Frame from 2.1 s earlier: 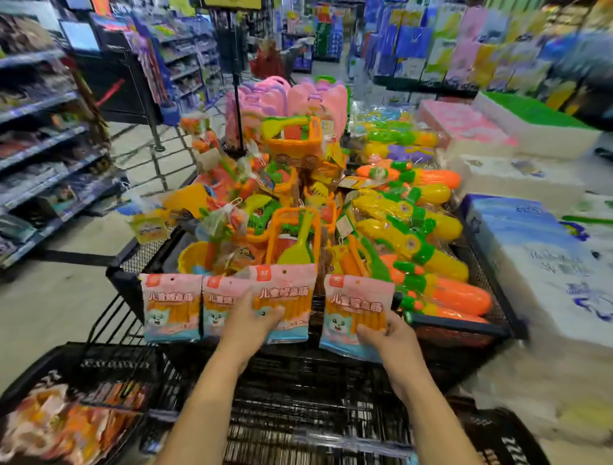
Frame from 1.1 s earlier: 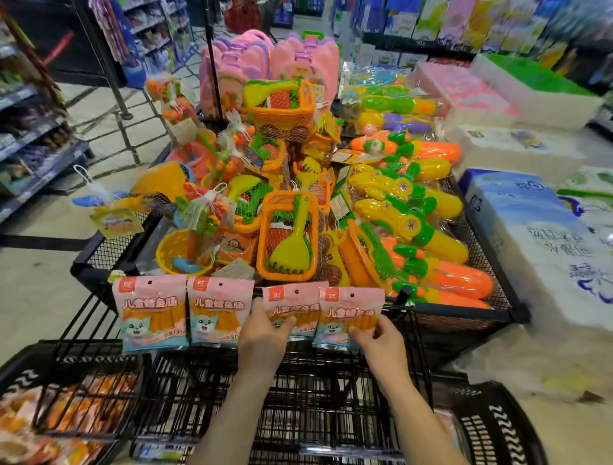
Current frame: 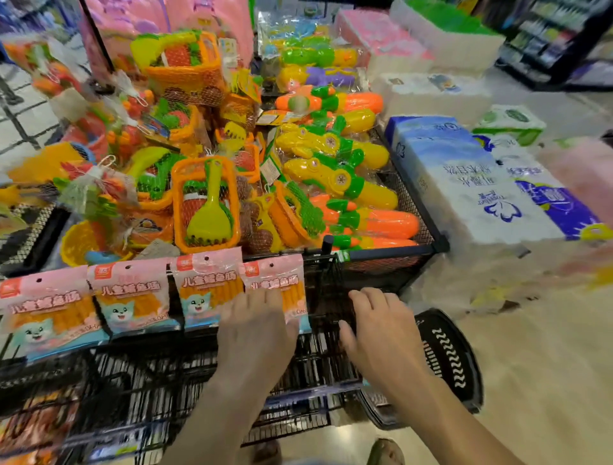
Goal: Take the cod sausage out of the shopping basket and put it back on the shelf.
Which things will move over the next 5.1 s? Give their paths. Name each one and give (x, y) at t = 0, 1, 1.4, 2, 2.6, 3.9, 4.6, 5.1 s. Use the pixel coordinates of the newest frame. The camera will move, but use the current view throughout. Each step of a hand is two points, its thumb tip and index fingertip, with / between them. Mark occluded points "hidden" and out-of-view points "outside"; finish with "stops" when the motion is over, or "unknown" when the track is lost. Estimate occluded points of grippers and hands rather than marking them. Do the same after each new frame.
pink and blue cod sausage pack: (374, 358) (374, 358) (374, 358) (374, 358) (369, 358) (463, 271) (438, 250) (333, 277)
pink and blue cod sausage pack: (399, 359) (399, 359) (399, 359) (399, 359) (395, 357) (549, 285) (548, 227) (457, 242)
left hand: (298, 314)/(277, 301) (490, 312)/(459, 296) (439, 334)/(419, 326) (384, 359)/(370, 360) (371, 359)/(367, 361) (471, 282)/(470, 275) (459, 263)/(451, 250) (350, 292)/(344, 282)
right hand: (340, 324)/(352, 296) (517, 323)/(521, 309) (475, 339)/(476, 332) (401, 365)/(407, 360) (391, 360)/(396, 359) (549, 297)/(548, 286) (555, 242)/(552, 224) (462, 259)/(457, 238)

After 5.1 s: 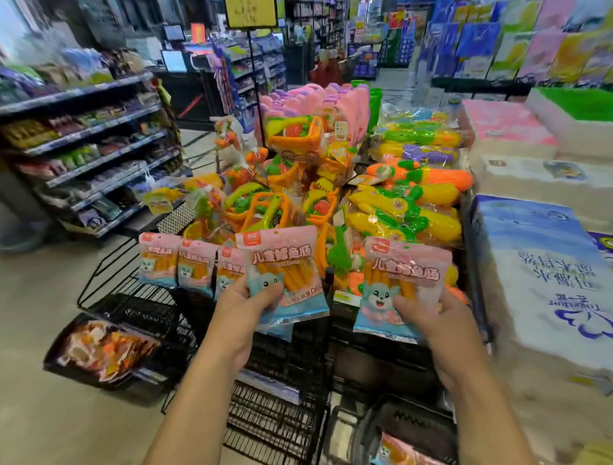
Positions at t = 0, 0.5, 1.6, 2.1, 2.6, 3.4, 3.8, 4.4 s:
pink and blue cod sausage pack: (284, 277) (147, 258) (154, 271) stops
pink and blue cod sausage pack: (402, 290) (232, 261) (192, 274) (192, 279) stops
left hand: (279, 285)/(281, 278) (145, 268)/(149, 257) (142, 276)/(142, 272) (133, 270)/(124, 266) (189, 286)/(188, 276) (382, 372)/(372, 348) (398, 384)/(390, 364) (429, 433)/(417, 420)
right hand: (394, 301)/(400, 284) (226, 262)/(233, 258) (178, 284)/(188, 283) (181, 273)/(195, 279) (222, 310)/(242, 297) (432, 416)/(454, 403) (441, 433)/(462, 431) (468, 454)/(480, 449)

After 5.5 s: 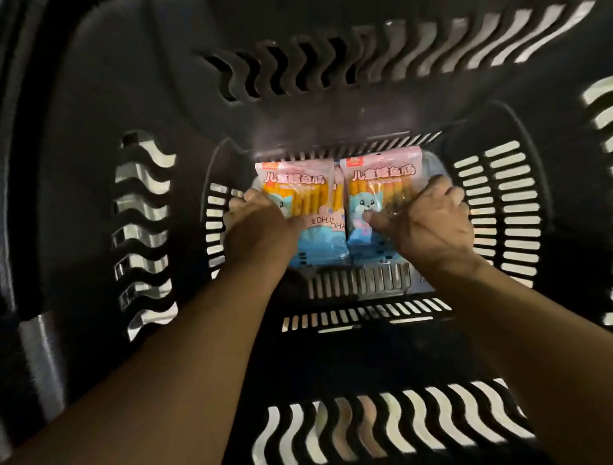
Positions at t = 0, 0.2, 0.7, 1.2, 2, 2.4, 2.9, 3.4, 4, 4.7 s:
pink and blue cod sausage pack: (381, 197) (385, 196) (426, 212) hidden hidden hidden hidden hidden hidden hidden
left hand: (311, 214)/(256, 200) (312, 217)/(272, 211) (313, 223)/(295, 212) unknown
right hand: (365, 212)/(431, 187) (363, 212)/(392, 208) (403, 235)/(412, 214) unknown

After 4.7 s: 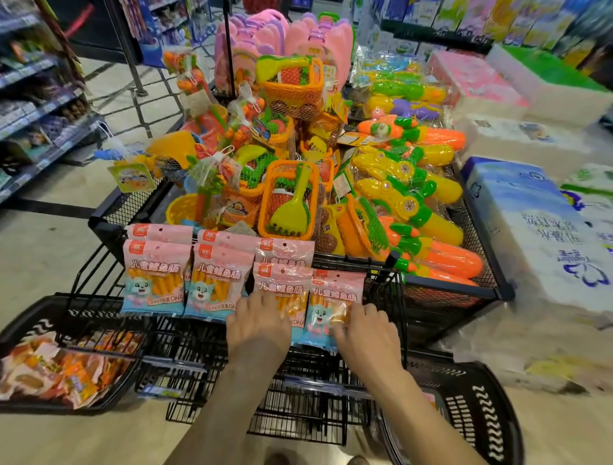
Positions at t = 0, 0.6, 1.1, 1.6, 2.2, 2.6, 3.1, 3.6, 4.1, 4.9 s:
pink and blue cod sausage pack: (397, 401) (397, 401) (397, 401) (397, 401) (397, 401) (397, 401) (397, 401) (402, 398) (443, 376) (603, 306)
pink and blue cod sausage pack: (426, 410) (426, 410) (426, 410) (426, 410) (426, 410) (426, 410) (426, 410) (428, 406) (489, 400) outside
left hand: (287, 308)/(269, 288) (366, 350)/(352, 335) (513, 403)/(485, 386) (584, 423)/(549, 401) (489, 417)/(470, 404) (423, 419)/(413, 411) (402, 406)/(381, 389) (408, 404)/(398, 400) (448, 390)/(443, 382) (606, 325)/(597, 307)
right hand: (337, 320)/(353, 310) (410, 373)/(421, 352) (543, 430)/(550, 415) outside/(609, 413) (520, 422)/(522, 419) (447, 422)/(451, 413) (419, 412)/(435, 404) (426, 414)/(427, 408) (486, 411)/(486, 404) outside

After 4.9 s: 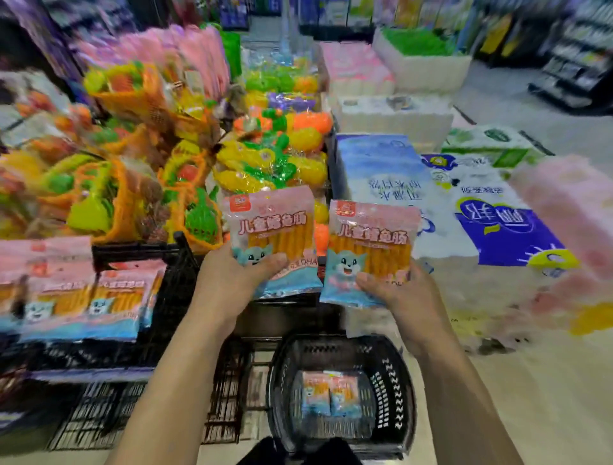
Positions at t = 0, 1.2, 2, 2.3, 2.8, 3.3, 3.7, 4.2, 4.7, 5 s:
pink and blue cod sausage pack: (274, 242) outside outside outside outside outside outside outside hidden hidden
pink and blue cod sausage pack: (370, 253) (1, 254) outside outside outside outside outside hidden hidden hidden
left hand: (285, 260)/(275, 244) outside outside outside outside outside (28, 309)/(37, 294) (230, 309)/(224, 286) (323, 322)/(310, 307) (321, 346)/(311, 331)
right hand: (355, 278)/(364, 261) outside/(7, 262) outside outside outside outside/(29, 288) (108, 344)/(139, 321) (283, 333)/(305, 320) (370, 320)/(385, 305) (360, 350)/(374, 341)

